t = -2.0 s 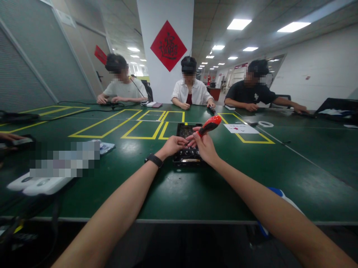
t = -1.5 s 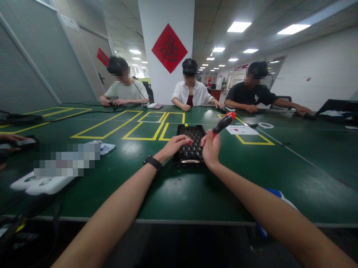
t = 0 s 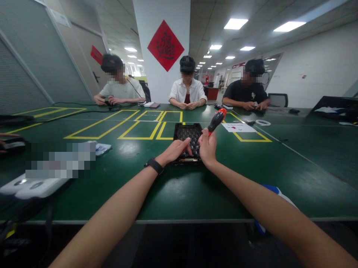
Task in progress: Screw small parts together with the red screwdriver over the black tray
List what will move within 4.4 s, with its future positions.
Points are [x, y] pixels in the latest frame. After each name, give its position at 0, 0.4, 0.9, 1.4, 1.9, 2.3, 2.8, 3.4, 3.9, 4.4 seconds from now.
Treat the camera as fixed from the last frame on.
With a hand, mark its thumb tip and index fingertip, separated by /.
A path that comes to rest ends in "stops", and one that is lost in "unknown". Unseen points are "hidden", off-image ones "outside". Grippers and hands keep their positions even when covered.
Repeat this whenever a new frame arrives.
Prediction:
red and black screwdriver: [211, 129] [212, 129] [208, 127] [207, 127] [206, 126] stops
left hand: [190, 139]/[192, 155] [198, 151]/[194, 151] [197, 150]/[196, 150] [198, 151]/[197, 151] [198, 151]/[195, 151] [196, 150]/[195, 152] [198, 152]/[193, 152] [197, 152]/[194, 151] [197, 151]/[195, 151] [195, 149]/[195, 150]
right hand: [207, 131]/[203, 133] [209, 131]/[204, 132] [205, 130]/[201, 129] stops

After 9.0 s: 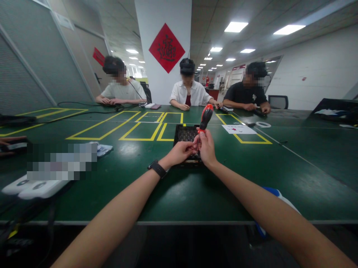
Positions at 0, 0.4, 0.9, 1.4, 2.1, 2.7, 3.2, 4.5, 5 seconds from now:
red and black screwdriver: [202, 128] [203, 128] [204, 129] [203, 127] [202, 127] [201, 127] [214, 124] [204, 134] [207, 134]
left hand: [197, 152]/[197, 153] [198, 154]/[195, 152] [198, 154]/[194, 151] [197, 153]/[194, 153] [196, 153]/[194, 152] [197, 153]/[197, 152] [178, 138]/[179, 137] [182, 145]/[180, 145] [182, 144]/[181, 143]
right hand: [203, 132]/[198, 130] [201, 132]/[199, 130] [202, 132]/[199, 129] [202, 132]/[198, 130] [201, 132]/[199, 130] [202, 132]/[199, 130] [210, 125]/[209, 126] [206, 130]/[206, 135] [209, 130]/[209, 135]

